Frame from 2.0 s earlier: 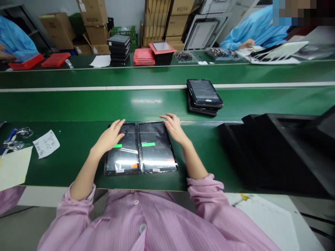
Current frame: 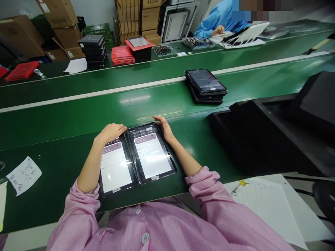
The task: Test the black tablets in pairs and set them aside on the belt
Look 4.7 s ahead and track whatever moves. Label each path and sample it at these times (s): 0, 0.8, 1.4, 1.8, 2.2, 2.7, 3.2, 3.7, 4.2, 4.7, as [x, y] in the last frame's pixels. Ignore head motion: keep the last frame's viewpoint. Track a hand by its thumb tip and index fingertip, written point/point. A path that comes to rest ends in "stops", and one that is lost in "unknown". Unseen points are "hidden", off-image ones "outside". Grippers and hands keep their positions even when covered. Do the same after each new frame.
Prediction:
black tablet: [152, 152] [151, 153] [151, 152] [150, 153] [151, 152] [151, 152] [151, 152] [146, 154] [145, 150] [149, 152]
left hand: [126, 127]/[123, 134] [131, 134]/[129, 134] [129, 132]/[129, 133] [121, 136]/[124, 127] [116, 148]/[119, 126] [114, 134]/[118, 124] [118, 159]/[121, 130] [118, 151]/[119, 127] [116, 148]/[118, 134] [116, 154]/[123, 144]
right hand: [164, 120]/[153, 117] [161, 119]/[153, 124] [164, 120]/[153, 118] [157, 125]/[150, 127] [156, 141]/[154, 119] [164, 128]/[161, 121] [163, 143]/[156, 148] [160, 135]/[160, 132] [158, 137]/[161, 134] [159, 137]/[161, 135]

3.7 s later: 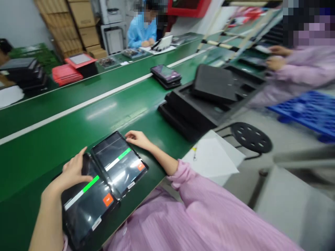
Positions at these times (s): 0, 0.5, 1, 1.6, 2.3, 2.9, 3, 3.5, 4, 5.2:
black tablet: [86, 201] [88, 193] [85, 201] [85, 201] [85, 199] [78, 194] [78, 194] [78, 194] [81, 189] [82, 192]
black tablet: [119, 164] [117, 160] [123, 160] stops
left hand: [90, 174]/[84, 149] [87, 172]/[86, 156] [89, 179]/[93, 165] [90, 179]/[92, 164] [91, 179]/[91, 162] [119, 210]/[136, 186] [118, 206]/[135, 184] [96, 193]/[96, 163] [67, 182]/[67, 163] [70, 183]/[69, 164]

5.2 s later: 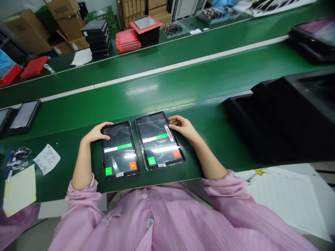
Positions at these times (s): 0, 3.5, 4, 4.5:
black tablet: [159, 139] hidden [104, 155] [103, 160]
left hand: [112, 138]/[113, 124] [94, 123]/[107, 118] [94, 126]/[109, 121] [87, 126]/[102, 120]

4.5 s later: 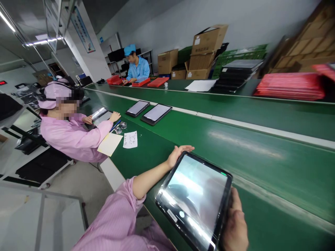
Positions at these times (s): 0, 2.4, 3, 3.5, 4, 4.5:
black tablet: [195, 198] [277, 179] outside stops
black tablet: [138, 108] [138, 108] [138, 108] [138, 108] [138, 108] [165, 112]
black tablet: [156, 113] [156, 113] [156, 113] [156, 113] [156, 113] [195, 122]
left hand: [176, 142]/[192, 147] [229, 171]/[216, 150] [217, 139]/[205, 132] unknown

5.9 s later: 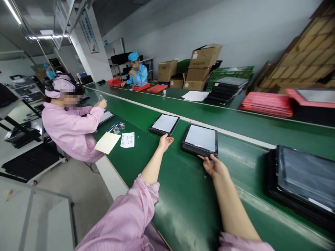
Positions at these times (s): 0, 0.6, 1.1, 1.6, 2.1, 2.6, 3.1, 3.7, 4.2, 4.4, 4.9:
black tablet: [165, 124] [167, 127] [172, 134] [184, 165] [181, 176] stops
black tablet: [201, 139] [207, 144] [216, 154] [245, 202] [248, 223] stops
left hand: [166, 134]/[169, 135] [167, 137]/[170, 138] [174, 150]/[177, 153] [182, 203]/[182, 201] [165, 220]/[175, 219] [172, 157]/[171, 138] [171, 158]/[171, 141] [169, 167]/[175, 147] stops
right hand: [209, 156]/[208, 154] [214, 164]/[213, 161] [222, 175]/[225, 177] outside outside [230, 221]/[226, 213] [261, 230]/[239, 218] [255, 228]/[235, 216] stops

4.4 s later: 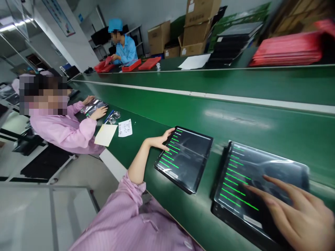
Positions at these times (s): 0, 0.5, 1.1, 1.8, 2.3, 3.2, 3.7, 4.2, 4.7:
black tablet: [184, 158] [184, 158] [184, 158] [184, 158] [183, 156] [181, 178] [179, 179] [180, 181] [182, 181]
black tablet: [260, 192] [260, 192] [260, 192] [260, 192] [264, 192] [246, 214] [244, 213] [247, 215] [245, 213]
left hand: [171, 152]/[174, 126] [172, 152]/[175, 126] [172, 147]/[175, 126] [177, 147]/[175, 125] [180, 125]/[181, 122] [212, 152]/[204, 155] [210, 155]/[206, 156] [206, 159]/[208, 155] [222, 154]/[210, 161]
right hand: [266, 199]/[248, 188] [267, 198]/[247, 189] [262, 194]/[245, 186] [281, 198]/[257, 183] [315, 189]/[298, 166] [296, 199]/[267, 174] [313, 199]/[275, 183] [322, 206]/[276, 187] outside/[320, 190]

